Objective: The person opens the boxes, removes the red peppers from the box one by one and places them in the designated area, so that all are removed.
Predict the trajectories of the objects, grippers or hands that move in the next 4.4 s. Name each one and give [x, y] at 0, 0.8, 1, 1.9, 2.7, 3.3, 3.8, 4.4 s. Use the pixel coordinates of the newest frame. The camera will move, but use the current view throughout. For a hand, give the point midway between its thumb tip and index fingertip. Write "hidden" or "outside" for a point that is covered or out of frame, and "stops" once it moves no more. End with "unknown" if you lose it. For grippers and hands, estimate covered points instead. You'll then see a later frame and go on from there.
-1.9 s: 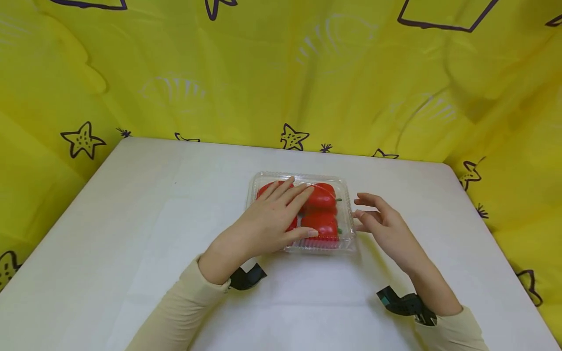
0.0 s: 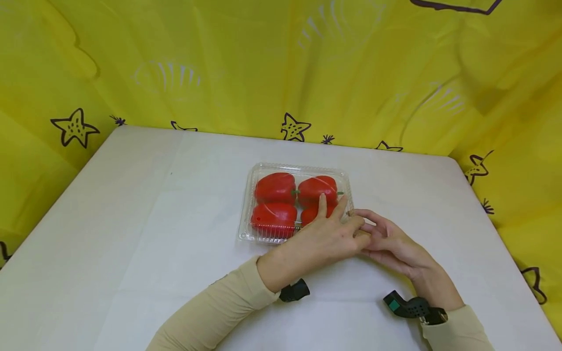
left hand: [359, 236] [365, 238] [363, 233] [294, 225] [286, 228] [267, 212] [266, 206] [262, 203]

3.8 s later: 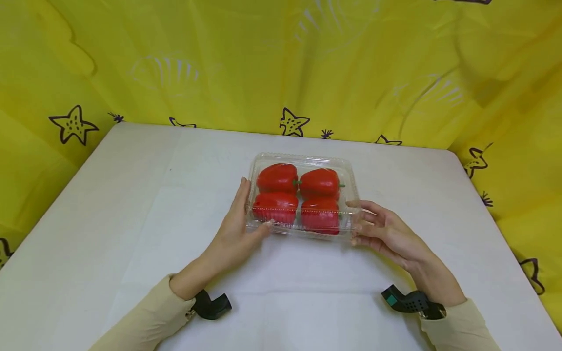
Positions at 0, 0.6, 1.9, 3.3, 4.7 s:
left hand: [265, 200] [260, 197] [255, 152] [258, 154] [260, 172]
right hand: [355, 216] [358, 216] [354, 198] [355, 203] [357, 208]

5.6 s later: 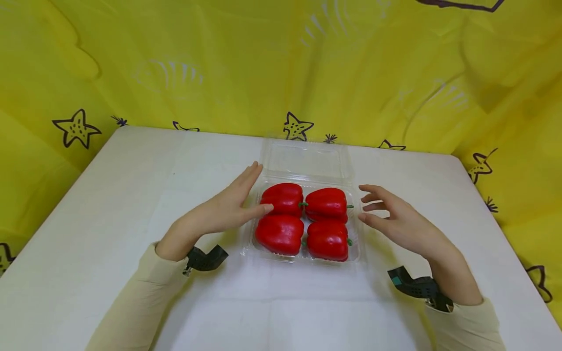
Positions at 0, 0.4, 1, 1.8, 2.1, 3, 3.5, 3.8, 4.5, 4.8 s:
red bell pepper: [326, 204] [326, 204] [323, 202] [324, 202] [325, 199] [326, 198] [327, 198] [330, 196] [344, 187] [352, 181]
left hand: [270, 186] [279, 220] [277, 223] unknown
right hand: [362, 201] [348, 193] [331, 203] [329, 202] [330, 199] [332, 197] [330, 199] [332, 196] [348, 186] [355, 181]

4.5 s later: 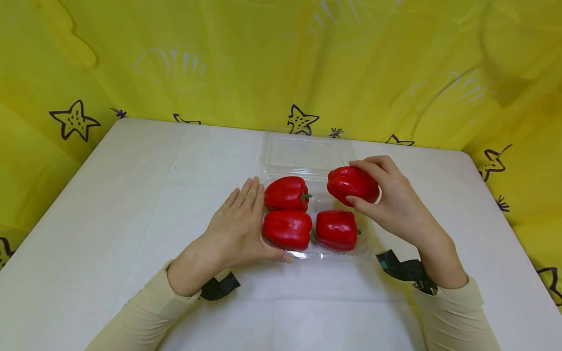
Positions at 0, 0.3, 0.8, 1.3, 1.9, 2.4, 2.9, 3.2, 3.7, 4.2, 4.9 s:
red bell pepper: [353, 185] [361, 180] [383, 175] [390, 178] [391, 179] [388, 175] stops
right hand: [355, 183] [362, 179] [381, 174] [390, 177] [393, 177] [389, 178] [391, 178] [388, 179] [387, 178] [376, 175] [337, 210]

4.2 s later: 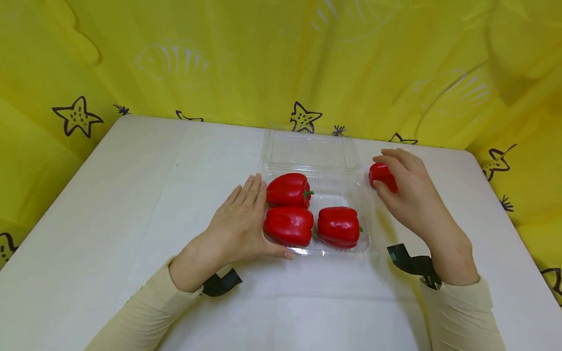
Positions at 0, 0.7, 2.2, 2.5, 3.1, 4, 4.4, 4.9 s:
red bell pepper: [338, 227] [338, 227] [344, 215] [352, 207] [378, 194] [414, 180] [429, 176] [436, 172]
right hand: [379, 174] [340, 209] [338, 216] [347, 207] [374, 193] [413, 178] [428, 173] [434, 169]

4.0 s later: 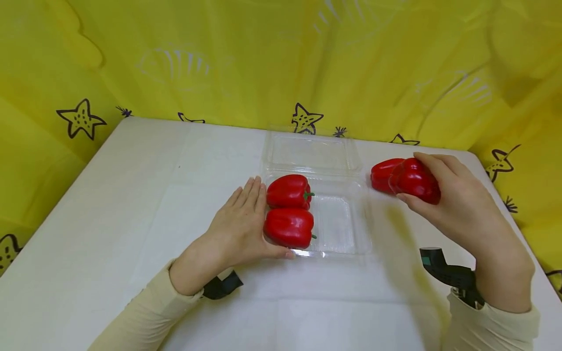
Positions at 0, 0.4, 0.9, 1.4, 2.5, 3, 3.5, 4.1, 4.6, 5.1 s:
red bell pepper: [416, 181] [431, 177] [438, 173] [440, 173] [444, 175] [441, 179] [438, 181] stops
right hand: [415, 179] [431, 174] [437, 170] [440, 169] [446, 172] [439, 177] [433, 183] [436, 180] [439, 176] [443, 160]

